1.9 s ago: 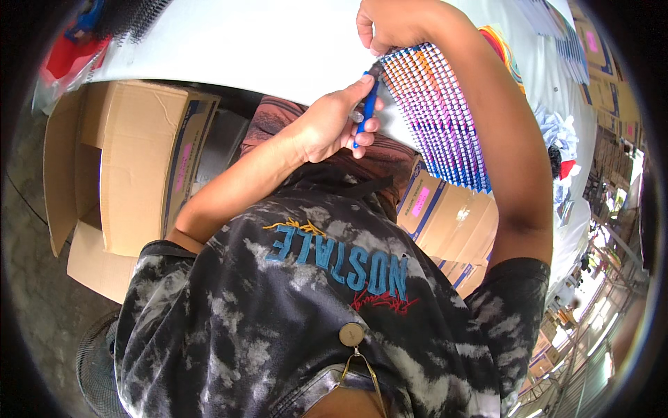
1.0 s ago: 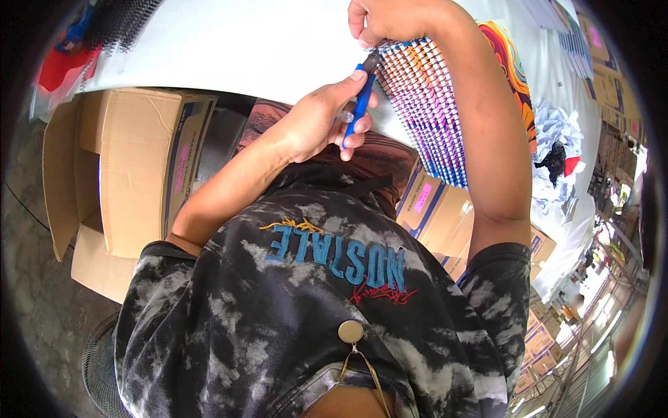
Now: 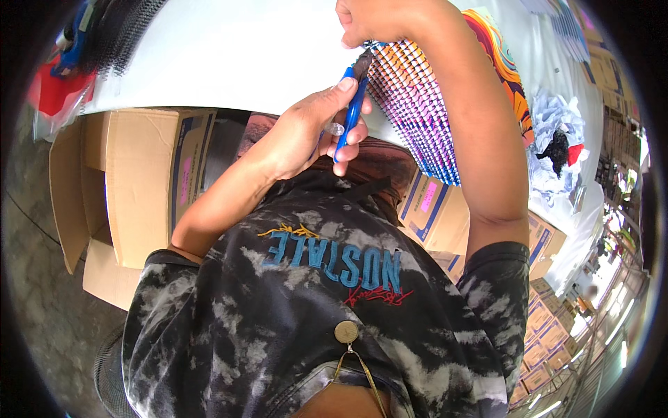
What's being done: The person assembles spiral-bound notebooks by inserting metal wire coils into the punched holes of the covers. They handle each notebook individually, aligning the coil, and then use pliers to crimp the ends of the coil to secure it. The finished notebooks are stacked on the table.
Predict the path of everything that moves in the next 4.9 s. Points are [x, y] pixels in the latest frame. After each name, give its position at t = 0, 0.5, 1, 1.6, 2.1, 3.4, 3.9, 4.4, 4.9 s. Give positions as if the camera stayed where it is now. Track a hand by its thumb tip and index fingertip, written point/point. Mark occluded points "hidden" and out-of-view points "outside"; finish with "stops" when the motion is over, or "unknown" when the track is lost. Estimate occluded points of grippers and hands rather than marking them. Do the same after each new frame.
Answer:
blue-handled cutting pliers: [353, 96] [364, 97] [370, 94] [366, 83] [297, 91] [363, 67] [356, 74] [355, 78] [341, 95]
bunch of black wire coil offcuts: hidden [365, 40] [361, 34] [350, 25] hidden hidden hidden hidden hidden
left hand: [342, 76]/[372, 113] [354, 68]/[389, 105] [354, 61]/[395, 105] [355, 52]/[389, 96] [279, 65]/[322, 89] [373, 82]/[348, 78] [367, 77]/[368, 99] [356, 76]/[365, 97] [332, 65]/[371, 104]
right hand: [359, 44]/[369, 30] [357, 34]/[363, 26] [348, 27]/[360, 21] [335, 11]/[350, 8] unknown

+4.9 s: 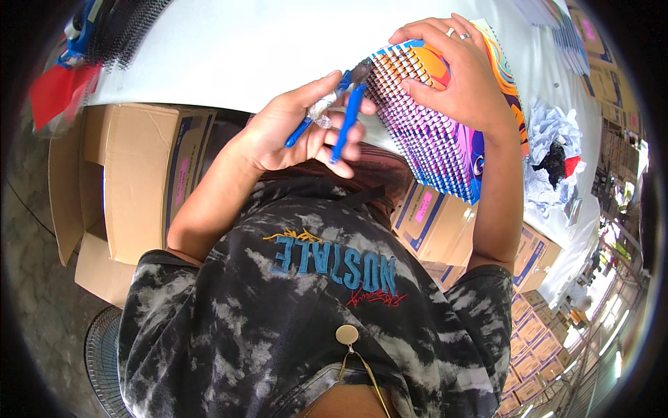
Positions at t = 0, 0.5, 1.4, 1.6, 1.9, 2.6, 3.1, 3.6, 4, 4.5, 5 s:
blue-handled cutting pliers: [342, 101] [342, 87] [334, 107] [334, 109] [337, 94] [332, 112] [333, 107] [335, 110] [334, 93] [262, 25] [262, 25]
stack of colorful Glam Girl spiral notebooks: [447, 110] [447, 110] [447, 110] [447, 110] [447, 110] [447, 110] [447, 110] [447, 110] [447, 110] [447, 110] [460, 77]
left hand: [336, 71]/[371, 111] [350, 96]/[334, 97] [341, 88]/[348, 110] [341, 84]/[355, 115] [341, 92]/[341, 115] [338, 86]/[340, 114] [325, 73]/[346, 112] [332, 81]/[337, 115] [326, 108]/[306, 88] [343, 93]/[310, 48] [463, 24]/[456, 20]
right hand: [410, 81]/[398, 42] [409, 80]/[397, 42] [408, 79]/[399, 42] [409, 77]/[402, 41] [410, 88]/[404, 45] [409, 86]/[405, 44] [409, 86]/[407, 44] [406, 82]/[404, 39] [402, 82]/[400, 36] [515, 53]/[494, 44] [533, 104]/[483, 70]

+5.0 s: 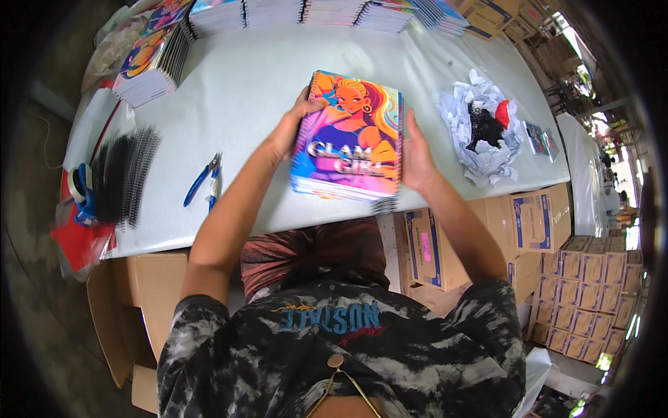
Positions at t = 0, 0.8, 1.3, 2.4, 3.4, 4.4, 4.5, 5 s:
blue-handled cutting pliers: [209, 178] [209, 178] [209, 178] [209, 185] [281, 199] [277, 201] stops
stack of colorful Glam Girl spiral notebooks: [350, 136] [338, 137] [331, 126] stops
left hand: [321, 101]/[326, 94] [273, 158]/[298, 153] [229, 141]/[265, 142] [222, 191]/[200, 181] [276, 184]/[305, 191] [270, 182]/[302, 192] [271, 180]/[304, 190] [265, 178]/[300, 187]
right hand: [410, 107]/[365, 115] [411, 88]/[370, 101] [410, 162]/[397, 143] [345, 124]/[373, 83] [270, 163]/[268, 155] [266, 162]/[261, 157] [266, 163]/[261, 158] [263, 153]/[263, 146]

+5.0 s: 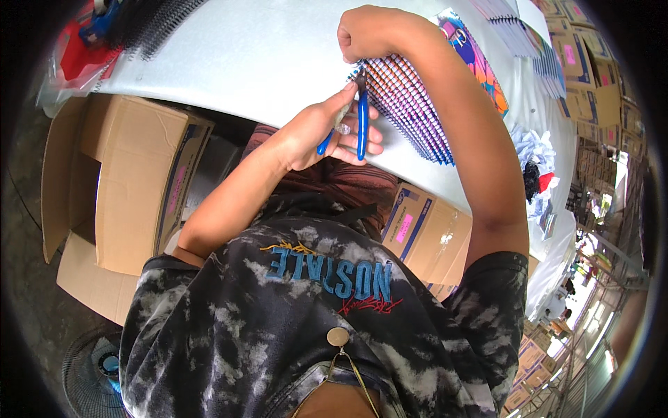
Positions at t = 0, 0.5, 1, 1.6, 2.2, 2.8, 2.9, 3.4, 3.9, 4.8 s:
blue-handled cutting pliers: [354, 110] [356, 106] [357, 97] [359, 102] [369, 96] [363, 92] [368, 93] [365, 84] [315, 91] [357, 83]
bunch of black wire coil offcuts: hidden hidden hidden [347, 49] [347, 43] [340, 36] [341, 31] [332, 28] hidden hidden
left hand: [349, 82]/[374, 114] [352, 75]/[376, 109] [350, 69]/[374, 107] [352, 74]/[373, 112] [359, 64]/[387, 103] [353, 62]/[374, 101] [359, 59]/[386, 100] [354, 46]/[387, 85] [302, 62]/[333, 86] [326, 51]/[381, 94]
right hand: [351, 54]/[354, 49] [349, 52]/[350, 44] [341, 44]/[342, 37] [337, 40]/[338, 34] [334, 32]/[335, 27] [328, 24]/[332, 23] [327, 21]/[332, 21] [308, 17]/[318, 11] [571, 45]/[554, 38] [379, 57]/[372, 23]

